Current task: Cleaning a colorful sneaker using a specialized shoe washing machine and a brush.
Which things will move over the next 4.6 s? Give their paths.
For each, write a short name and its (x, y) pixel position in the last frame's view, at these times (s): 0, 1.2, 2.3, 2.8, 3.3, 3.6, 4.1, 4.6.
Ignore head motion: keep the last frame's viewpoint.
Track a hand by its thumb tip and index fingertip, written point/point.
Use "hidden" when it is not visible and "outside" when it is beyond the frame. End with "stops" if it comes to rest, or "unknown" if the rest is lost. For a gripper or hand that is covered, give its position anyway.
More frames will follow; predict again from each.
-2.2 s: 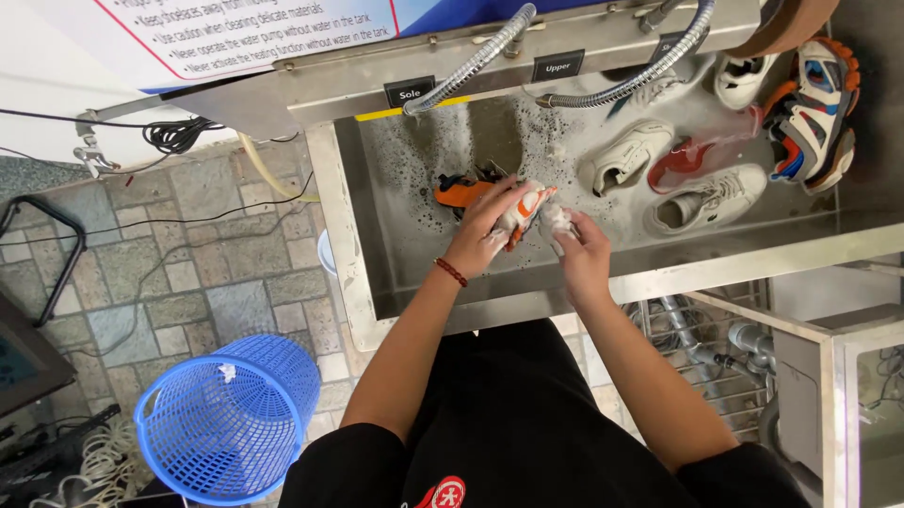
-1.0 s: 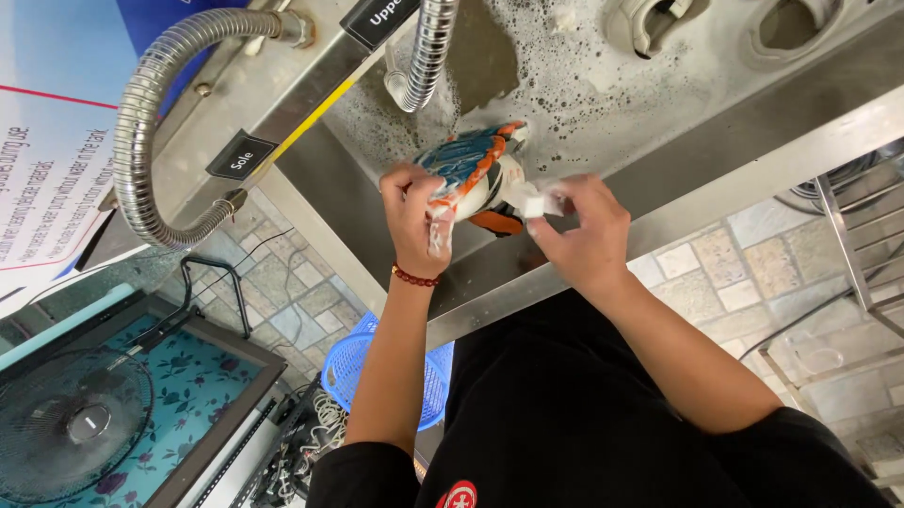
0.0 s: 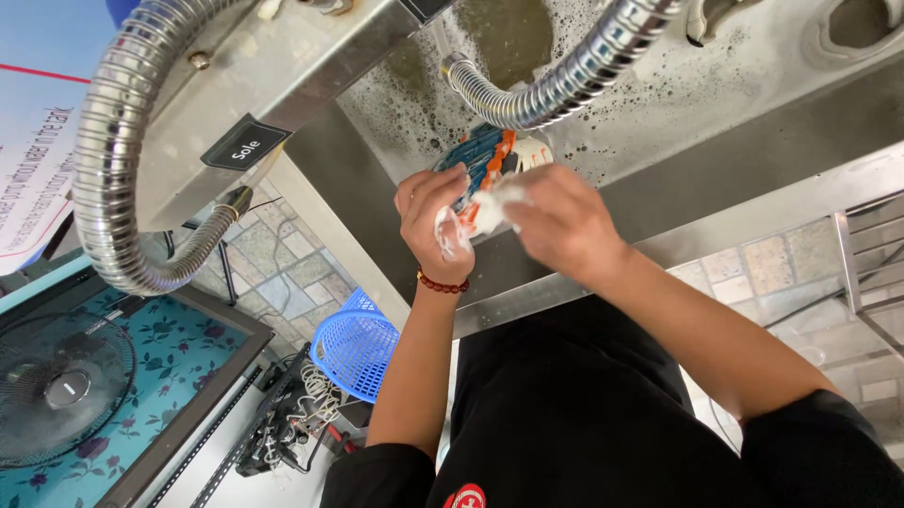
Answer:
orange, blue and white sneaker: (494, 167) (489, 171) (464, 167) (461, 166) (469, 168) (480, 168) (468, 165) (460, 159)
small white sponge: (493, 206) (527, 199) (490, 190) (483, 185) (512, 198) (485, 231) (482, 212) (469, 209)
left hand: (454, 206)/(463, 183) (451, 210)/(461, 185) (436, 209)/(448, 181) (438, 200)/(447, 180) (437, 201)/(449, 182) (441, 199)/(450, 181) (440, 192)/(444, 180) (431, 183)/(438, 171)
right hand: (511, 229)/(501, 221) (510, 206)/(533, 187) (499, 219)/(484, 204) (492, 204)/(486, 198) (524, 203)/(510, 166) (504, 254)/(475, 213) (497, 219)/(493, 203) (488, 218)/(475, 203)

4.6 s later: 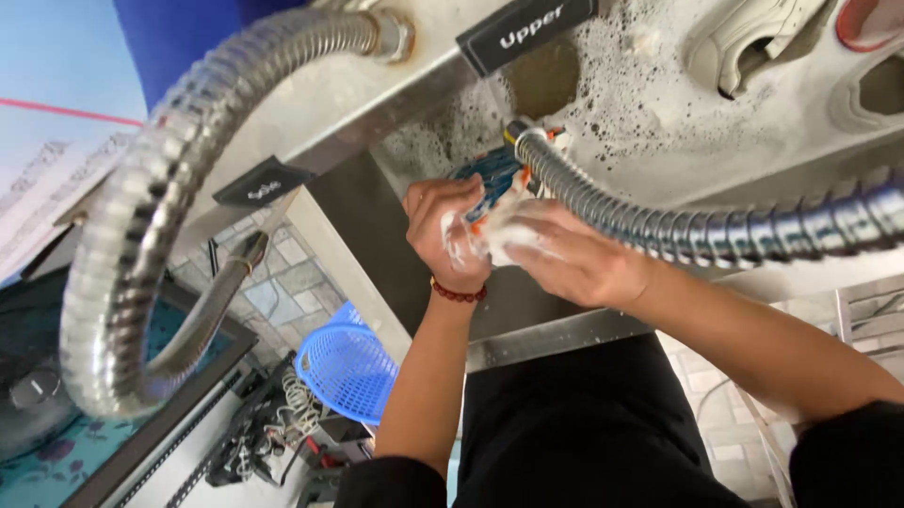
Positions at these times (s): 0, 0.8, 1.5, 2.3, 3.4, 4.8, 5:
orange, blue and white sneaker: (501, 183) (493, 213) (493, 221) (496, 212) (481, 207) (498, 188) (504, 185)
small white sponge: (506, 237) (486, 253) (494, 249) (494, 278) (510, 200) (531, 164) (507, 218)
left hand: (471, 209)/(473, 193) (443, 234)/(467, 202) (444, 238)/(467, 209) (424, 232)/(440, 214) (396, 234)/(423, 214) (452, 195)/(440, 185) (442, 190)/(435, 181)
right hand: (524, 247)/(514, 232) (498, 249)/(484, 247) (506, 247)/(493, 248) (496, 282)/(475, 247) (523, 211)/(516, 190) (526, 208)/(528, 196) (510, 245)/(515, 243)

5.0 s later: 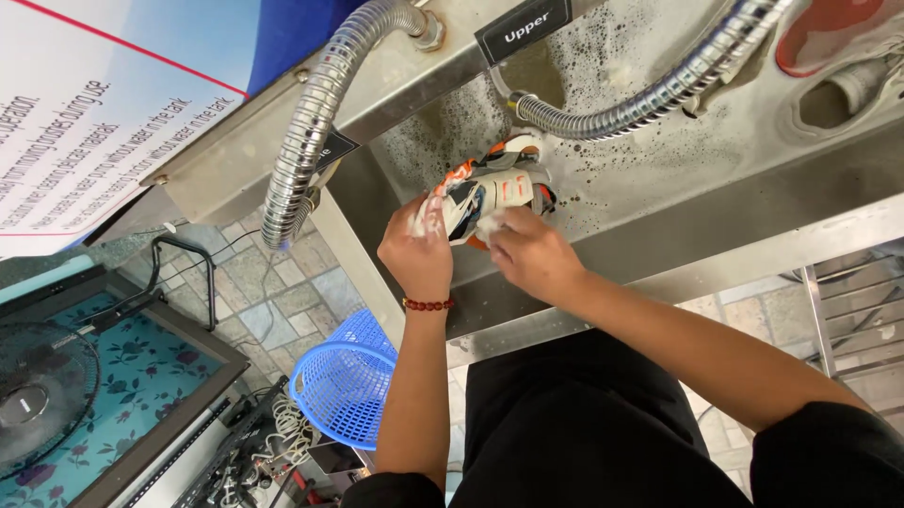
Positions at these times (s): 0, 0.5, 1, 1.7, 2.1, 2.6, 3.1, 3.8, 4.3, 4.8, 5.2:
orange, blue and white sneaker: (487, 195) (490, 202) (485, 198) (511, 197) (535, 196) (538, 185) (533, 186) (534, 177) (534, 180) (530, 197) (533, 190)
small white sponge: (490, 226) hidden hidden (523, 224) (551, 192) (539, 199) (530, 210) (525, 207) (524, 216) (552, 223) (547, 216)
left hand: (433, 198)/(427, 192) (428, 205)/(422, 200) (409, 203)/(419, 197) (460, 200)/(471, 189) (504, 197)/(511, 185) (509, 202)/(504, 193) (498, 201)/(501, 191) (484, 208)/(490, 198) (483, 210)/(492, 202) (484, 212)/(489, 207) (473, 214)/(480, 213)
right hand: (494, 250)/(498, 247) (586, 135)/(593, 126) (573, 140)/(589, 121) (515, 245)/(524, 222) (553, 207)/(559, 186) (551, 208)/(551, 194) (544, 217)/(545, 212) (532, 213)/(533, 208) (533, 223)/(534, 219) (542, 208)/(545, 196) (533, 270)/(506, 231)

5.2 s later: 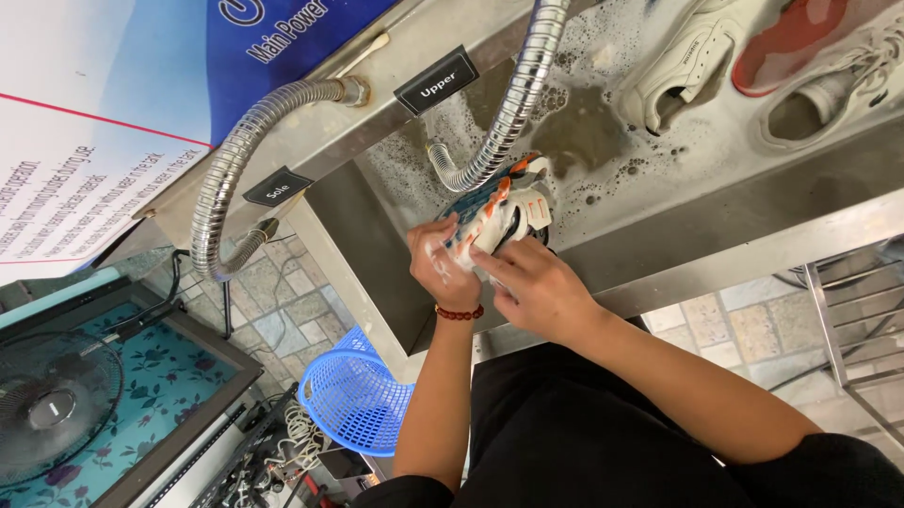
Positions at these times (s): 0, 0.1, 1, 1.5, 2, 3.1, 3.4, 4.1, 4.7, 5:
orange, blue and white sneaker: (499, 214) (499, 216) (477, 246) (500, 236) (502, 253) (505, 243) (502, 249) (497, 251) (474, 296) (459, 309)
small white sponge: (515, 237) (514, 236) (507, 222) (535, 215) (511, 219) (477, 276) (469, 308) (463, 302) (469, 224) (447, 274)
left hand: (441, 238)/(451, 235) (437, 240)/(449, 239) (419, 269)/(435, 261) (470, 277)/(446, 239) (469, 295)/(469, 247) (454, 347)/(444, 272) (461, 359)/(442, 278) (447, 372)/(440, 289) (429, 399)/(420, 308) (412, 411)/(408, 321)
right hand: (502, 289)/(471, 253) (509, 279)/(478, 244) (509, 224)/(519, 210) (532, 218)/(542, 203) (517, 222)/(511, 211) (487, 296)/(468, 281) (475, 329)/(467, 319) (462, 313)/(458, 312) (485, 241)/(468, 241) (478, 305)/(455, 301)

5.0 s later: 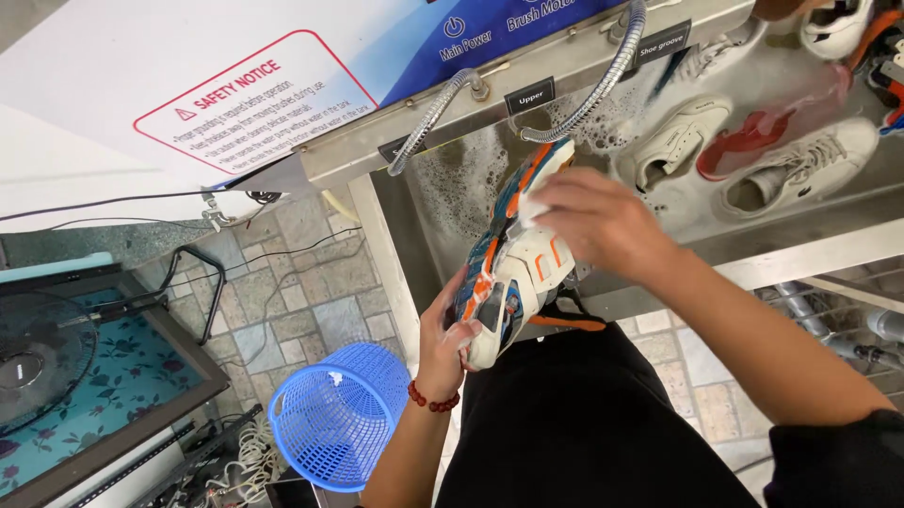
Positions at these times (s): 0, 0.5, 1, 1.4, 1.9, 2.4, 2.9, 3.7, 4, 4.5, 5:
orange, blue and white sneaker: (520, 257) (507, 270) (503, 255) (496, 245) (491, 271) (487, 268) (499, 259) (496, 262) (496, 254) (507, 252) (529, 230)
small white sponge: (534, 209) (511, 259) (573, 224) (615, 208) (631, 208) stops
left hand: (471, 330)/(467, 270) (459, 349)/(456, 282) (448, 308)/(458, 271) (431, 292)/(468, 267) (425, 295)/(487, 289) (430, 284)/(477, 270) (438, 295)/(469, 256) (436, 317)/(475, 270) (443, 314)/(475, 268) (445, 314)/(473, 264) (481, 290)/(496, 252)
right hand: (554, 233)/(543, 222) (527, 294)/(513, 285) (582, 254)/(571, 244) (597, 226)/(603, 202) (533, 304)/(536, 276) (521, 361)/(492, 343) (514, 349)/(513, 327) (501, 262)/(517, 244) (508, 235)/(544, 225) (554, 235)/(559, 224) (551, 214)/(538, 208)

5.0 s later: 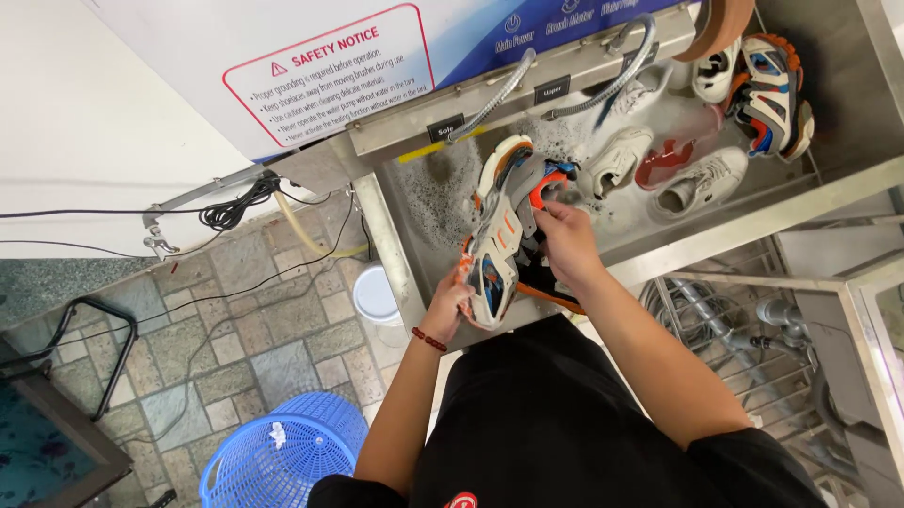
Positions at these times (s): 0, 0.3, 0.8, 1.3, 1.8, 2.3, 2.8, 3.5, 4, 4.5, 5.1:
orange, blue and white sneaker: (511, 230) (503, 229) (506, 206) (513, 193) (509, 194) (515, 202) (528, 199) (525, 206) (514, 196) stops
left hand: (469, 289)/(475, 258) (522, 223)/(488, 178) (480, 150)/(487, 167) (473, 144)/(478, 146) (478, 154)/(475, 157) (499, 173)/(479, 166) (487, 159)/(481, 160) (495, 152)/(490, 154) (482, 156)/(483, 158) (490, 157)/(482, 160) (496, 175)/(482, 156)
right hand: (534, 211)/(521, 208) (509, 201)/(511, 213) (509, 154)/(504, 150) (522, 134)/(515, 132) (502, 140)/(495, 138) (519, 172)/(509, 169) (516, 141)/(509, 143) (521, 151)/(518, 145) (504, 147)/(502, 141) stops

